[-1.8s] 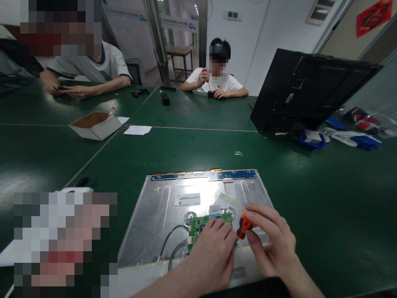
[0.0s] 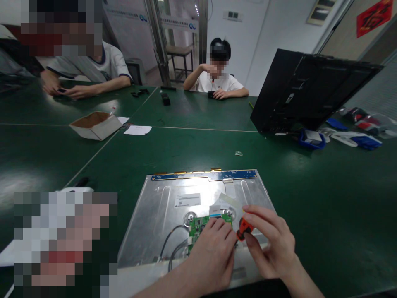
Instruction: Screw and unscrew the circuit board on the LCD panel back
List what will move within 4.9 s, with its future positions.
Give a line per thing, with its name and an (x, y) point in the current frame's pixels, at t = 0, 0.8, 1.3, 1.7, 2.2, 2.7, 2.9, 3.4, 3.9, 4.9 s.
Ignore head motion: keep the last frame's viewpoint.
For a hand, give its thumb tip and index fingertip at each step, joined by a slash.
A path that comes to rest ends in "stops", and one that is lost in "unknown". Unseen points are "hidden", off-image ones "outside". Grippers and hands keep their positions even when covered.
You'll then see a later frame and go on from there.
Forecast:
orange and black screwdriver: (243, 230) (242, 229) (252, 235) (242, 229) (248, 232) (252, 234) (251, 233) (252, 233) (244, 229) (254, 240)
right hand: (252, 235)/(245, 220) (252, 232)/(244, 221) (248, 236)/(258, 226) (251, 237)/(244, 222) (251, 235)/(251, 222) (248, 235)/(258, 226) (250, 237)/(254, 223) (247, 235)/(257, 227) (251, 235)/(246, 222) (250, 241)/(252, 232)

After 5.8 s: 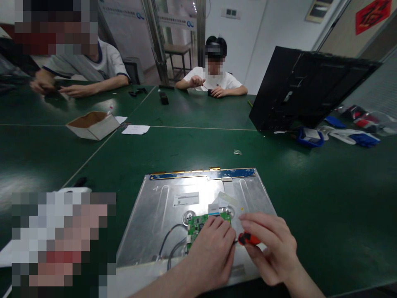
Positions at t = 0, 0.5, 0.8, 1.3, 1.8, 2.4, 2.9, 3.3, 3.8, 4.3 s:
orange and black screwdriver: (246, 238) (245, 237) (247, 236) (246, 236) (246, 235) (247, 237) (247, 236) (273, 230) (255, 221) (251, 216)
silver LCD panel: (200, 221) (200, 221) (200, 221) (200, 221) (200, 221) (200, 221) (200, 221) (200, 221) (201, 223) (216, 219)
left hand: (234, 249)/(238, 242) (232, 252)/(238, 243) (231, 254)/(237, 243) (231, 254)/(237, 242) (234, 249)/(237, 242) (234, 248)/(236, 241) (236, 249)/(238, 240) (238, 259)/(239, 245) (152, 247)/(156, 226) (155, 260)/(162, 228)
right hand: (252, 244)/(240, 229) (250, 248)/(247, 229) (245, 239)/(248, 228) (247, 240)/(247, 230) (247, 241)/(247, 228) (251, 243)/(249, 228) (250, 240)/(249, 227) (273, 234)/(290, 220) (245, 219)/(246, 220) (241, 210)/(246, 221)

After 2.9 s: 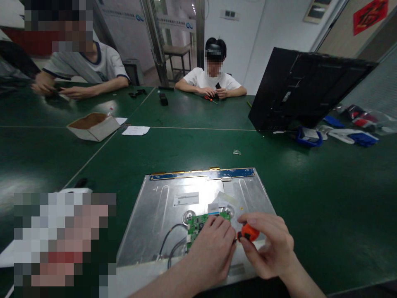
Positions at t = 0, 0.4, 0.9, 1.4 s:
orange and black screwdriver: (246, 233) (271, 228) (254, 220) (250, 216)
silver LCD panel: (200, 221) (200, 221) (200, 222) (215, 218)
left hand: (235, 247)/(237, 239) (237, 258)/(239, 244) (153, 246)/(156, 226) (155, 260)/(162, 227)
right hand: (249, 238)/(248, 225) (271, 232)/(287, 218) (244, 218)/(245, 219) (240, 209)/(245, 220)

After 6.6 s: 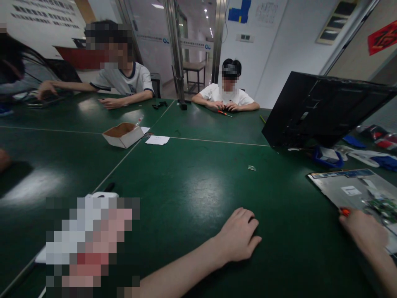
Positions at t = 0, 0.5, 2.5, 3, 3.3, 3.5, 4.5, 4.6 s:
orange and black screwdriver: (346, 213) (338, 209) hidden hidden hidden (309, 276) (285, 222) (285, 222)
silver LCD panel: (371, 204) (362, 201) (244, 227) (240, 228) (240, 228) (239, 227) (242, 223) (242, 223)
left hand: (263, 241)/(261, 227) (194, 266)/(204, 248) (214, 237)/(190, 217) (210, 233)/(183, 217) (211, 234)/(182, 217) (207, 233)/(184, 216) (219, 231)/(225, 229) (219, 229)/(225, 230)
right hand: (343, 212)/(345, 221) (322, 197)/(330, 220) unknown

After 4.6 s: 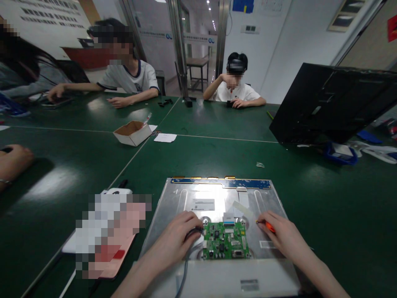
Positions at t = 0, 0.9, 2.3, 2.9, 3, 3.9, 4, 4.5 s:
orange and black screwdriver: (270, 227) (246, 212) (242, 240) (259, 236) (264, 242) (257, 256) (257, 248) (257, 235)
green circuit board: (226, 240) (226, 240) (226, 240) (226, 240) (226, 240) (224, 238) (223, 235) (223, 228)
left hand: (197, 231)/(204, 233) (195, 230)/(201, 231) (194, 218)/(199, 224) (194, 220)/(201, 221) (192, 234)/(200, 233) (198, 235)/(211, 226) (199, 235)/(211, 227) (204, 229)/(210, 225)
right hand: (261, 223)/(259, 227) (248, 210)/(240, 210) (237, 234)/(225, 229) (251, 231)/(241, 226) (253, 240)/(244, 232) (246, 250)/(237, 247) (244, 242)/(236, 242) (242, 227)/(235, 226)

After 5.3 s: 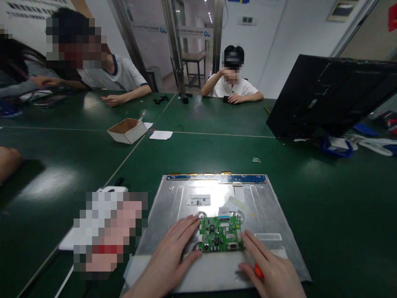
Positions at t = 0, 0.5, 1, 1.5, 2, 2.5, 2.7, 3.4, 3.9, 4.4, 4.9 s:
orange and black screwdriver: (259, 272) (275, 287) (280, 278) (278, 218) (240, 211) (238, 215) stops
left hand: (195, 252)/(202, 222) (195, 248)/(202, 222) (195, 242)/(204, 220) (196, 211)/(202, 203) (197, 205)/(200, 207) (199, 211)/(196, 215) (199, 211)/(196, 217) (201, 213)/(202, 218) stops
right hand: (247, 265)/(239, 236) (262, 273)/(256, 244) (264, 267)/(254, 244) (283, 194)/(260, 196) (246, 192)/(237, 206) (245, 196)/(235, 210) stops

